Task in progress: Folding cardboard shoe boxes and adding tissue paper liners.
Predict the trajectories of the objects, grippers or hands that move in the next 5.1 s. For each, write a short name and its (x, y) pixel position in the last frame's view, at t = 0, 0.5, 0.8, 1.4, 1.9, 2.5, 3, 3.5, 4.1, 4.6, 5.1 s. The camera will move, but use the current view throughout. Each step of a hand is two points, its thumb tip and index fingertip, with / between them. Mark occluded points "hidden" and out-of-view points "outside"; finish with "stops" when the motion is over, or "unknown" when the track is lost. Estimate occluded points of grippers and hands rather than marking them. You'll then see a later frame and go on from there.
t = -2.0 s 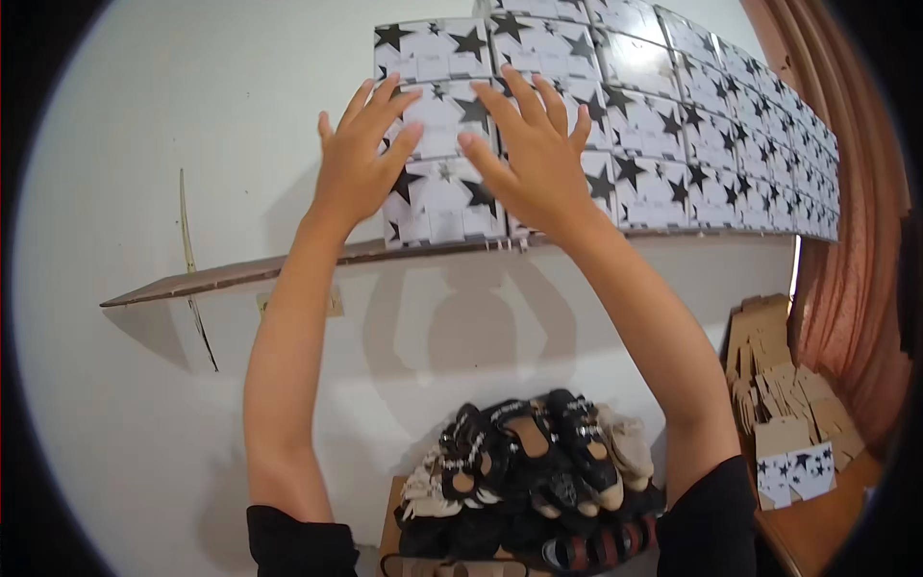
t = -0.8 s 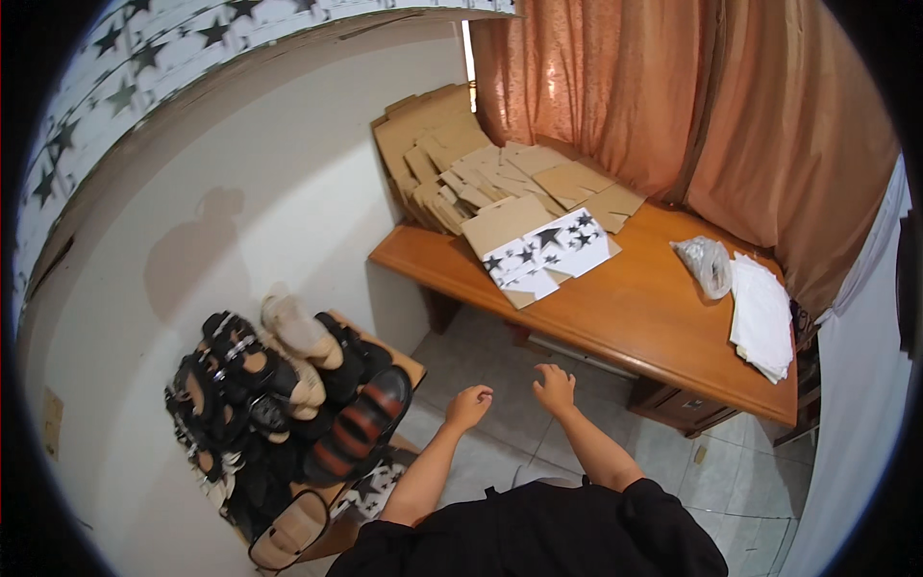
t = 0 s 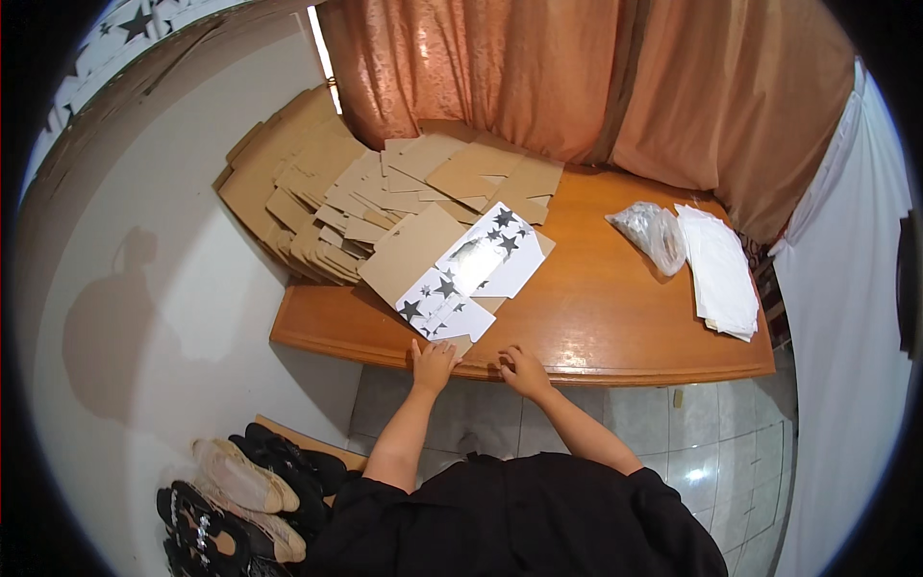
white star-patterned shoe box: (456, 274) (451, 266) (475, 305) (511, 287) (537, 328) (592, 322) (595, 278) (573, 332) (573, 324) (579, 324) (598, 301)
left hand: (457, 359)/(451, 348) (368, 299)/(371, 296) (335, 295)/(348, 291) (408, 285)/(420, 289) (416, 297)/(434, 294) (519, 301)/(538, 318) (531, 192)/(547, 205) (519, 286)/(527, 291) (502, 284)/(518, 295) (503, 302)/(517, 307) (485, 265)/(492, 261)
right hand: (504, 366)/(503, 351) (549, 306)/(569, 292) (627, 279)/(611, 266) (583, 310)/(569, 312) (616, 298)/(610, 306) (656, 273)/(642, 263) (656, 183)/(646, 183) (618, 300)/(614, 307) (628, 294)/(618, 308) (630, 286)/(623, 297) (671, 285)/(660, 271)

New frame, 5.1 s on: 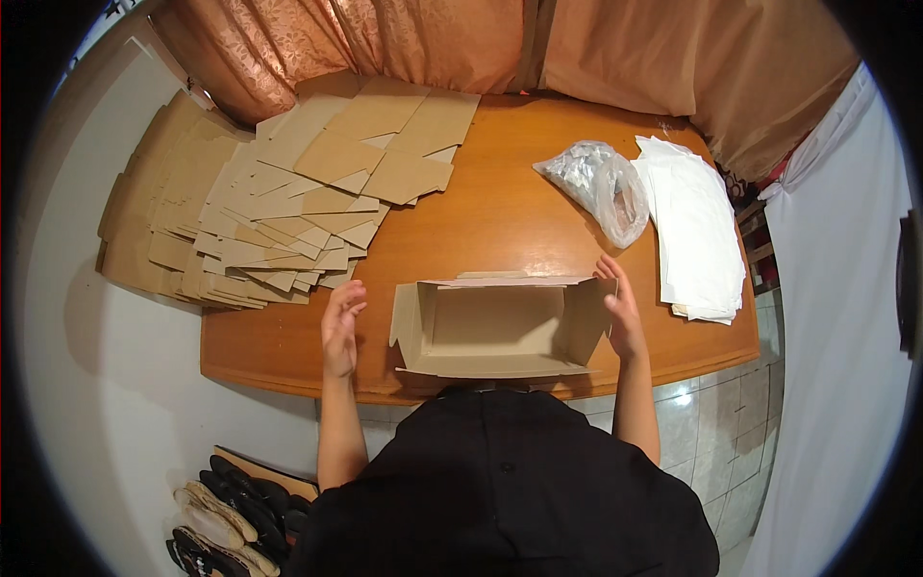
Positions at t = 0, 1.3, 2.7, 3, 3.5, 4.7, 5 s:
white star-patterned shoe box: (498, 327) (494, 305) (494, 314) (490, 252) (486, 282) stops
left hand: (333, 305)/(353, 285) (450, 326)/(449, 299) (411, 277)/(419, 291) (357, 244)/(381, 238) (421, 323)/(406, 292) (447, 362)/(445, 352) (483, 331)/(485, 302)
right hand: (615, 290)/(606, 257) (566, 274)/(569, 247) (591, 269)/(567, 290) (642, 239)/(607, 241) (574, 312)/(584, 289) (541, 351)/(535, 341) (505, 345)/(496, 310)

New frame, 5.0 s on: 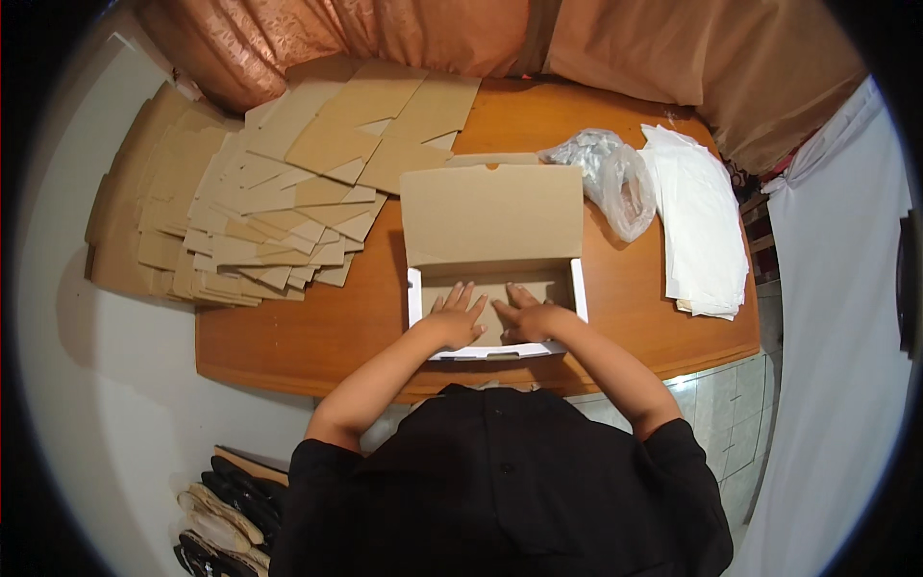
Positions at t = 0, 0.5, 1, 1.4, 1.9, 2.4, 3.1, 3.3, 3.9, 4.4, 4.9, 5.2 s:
white tissue paper sheet: (698, 219) (698, 219) (698, 219) (701, 228) (720, 241) (663, 265) (488, 287) (503, 283) (494, 306) (513, 314) (515, 304) (514, 304)
left hand: (486, 327)/(487, 296) (488, 341)/(476, 298) (508, 303)/(509, 288) (579, 304)/(583, 297) (673, 292)/(675, 272) (613, 292)/(599, 277) (429, 212)/(411, 195) (448, 222)/(430, 195) (505, 328)/(525, 311) (523, 317)/(520, 310) (520, 343)/(514, 341) (510, 338)/(499, 340)
right hand: (508, 340)/(498, 304) (488, 347)/(484, 300) (567, 305)/(570, 285) (654, 290)/(661, 285) (681, 307)/(681, 294) (712, 344)/(766, 282) (545, 312)/(547, 324) (549, 315)/(561, 313) (536, 367)/(540, 339) (588, 308)/(591, 287) (611, 200)/(609, 186) (612, 198)/(610, 194)

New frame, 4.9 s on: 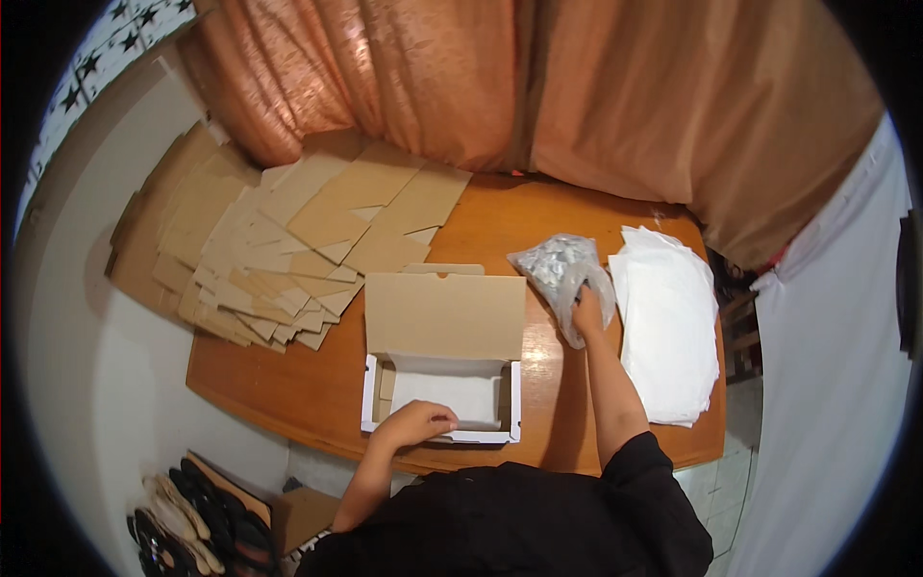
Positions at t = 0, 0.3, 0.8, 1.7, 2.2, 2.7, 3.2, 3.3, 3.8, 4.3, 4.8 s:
white star-patterned shoe box: (443, 361) (443, 361) (443, 361) (443, 361) (443, 361) (443, 361) (449, 356) (449, 352) (453, 361) (460, 355) (461, 348)
small silica gel packet: hidden hidden (581, 317) (476, 402) (450, 422) (435, 393) (435, 393) (435, 393) hidden hidden hidden
left hand: (453, 428)/(451, 425) (442, 423)/(436, 422) (459, 384)/(461, 347) (444, 385)/(453, 371) (441, 386)/(454, 380) (430, 420)/(436, 414) (402, 434)/(419, 429) (402, 422)/(420, 418) (419, 410)/(429, 400) (423, 411)/(429, 399) (423, 378)/(401, 340)
right hand: (578, 301)/(578, 287) (580, 298)/(579, 295) (583, 318)/(586, 313) (479, 399)/(480, 394) (459, 422)/(458, 415) (480, 393)/(485, 379) (489, 297)/(498, 255) (494, 295)/(502, 258) (460, 413)/(467, 383) (472, 397)/(474, 376) (475, 391)/(475, 376)

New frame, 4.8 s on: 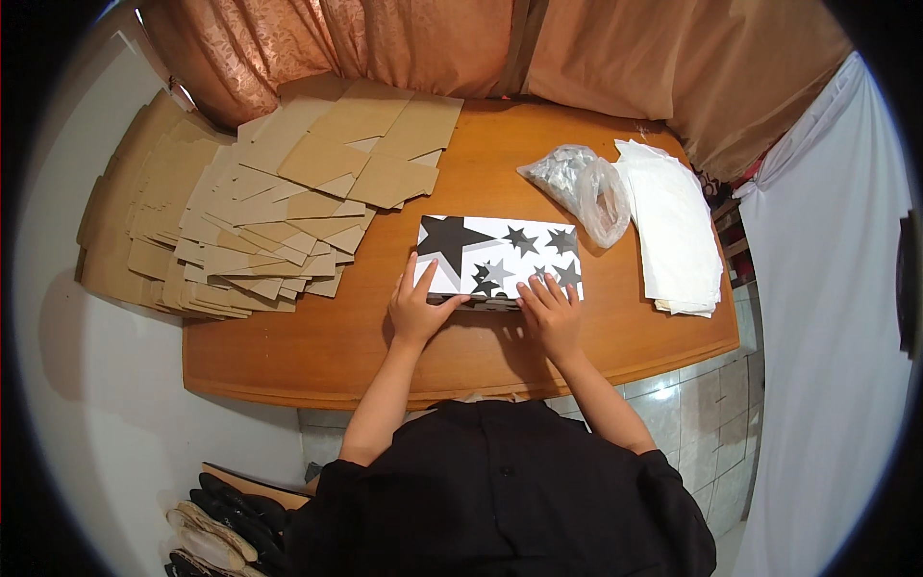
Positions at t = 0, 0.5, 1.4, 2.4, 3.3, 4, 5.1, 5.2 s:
white star-patterned shoe box: (498, 261) (499, 262) (501, 258) (502, 252) (454, 353) hidden hidden hidden
left hand: (465, 298)/(435, 261) (466, 305)/(451, 282) (482, 296)/(482, 287) (492, 295)/(486, 287) (464, 406)/(424, 382) unknown
right hand: (522, 302)/(522, 284) (520, 310)/(523, 292) (511, 313)/(508, 298) (513, 292)/(513, 283) (536, 382)/(502, 330) unknown

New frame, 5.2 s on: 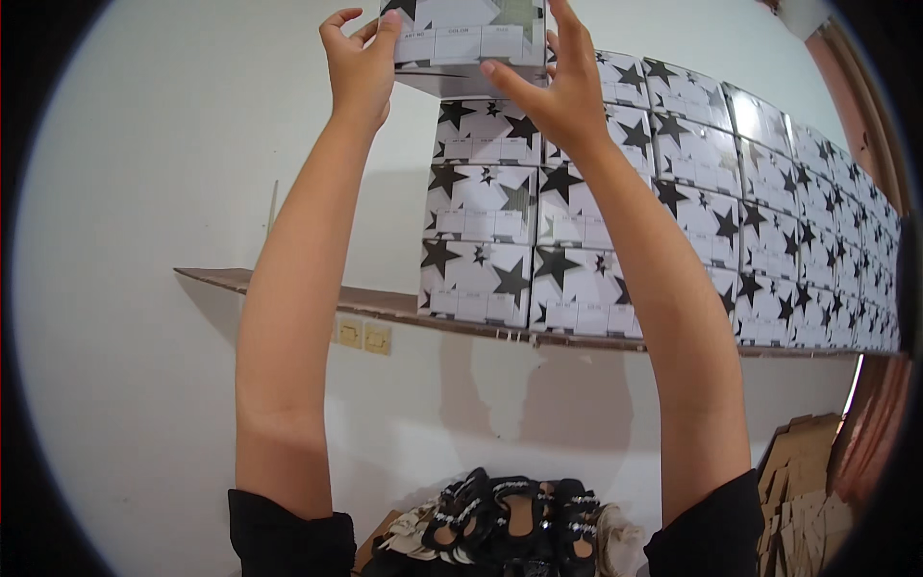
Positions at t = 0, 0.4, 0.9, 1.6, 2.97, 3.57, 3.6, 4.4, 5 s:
white star-patterned shoe box: (464, 43) (495, 76) hidden hidden hidden hidden hidden hidden hidden
left hand: (398, 16)/(372, 14) (482, 107)/(461, 88) (421, 425)/(439, 403) outside unknown
right hand: (497, 67)/outside (518, 115)/(535, 87) (608, 339)/(615, 304) outside unknown

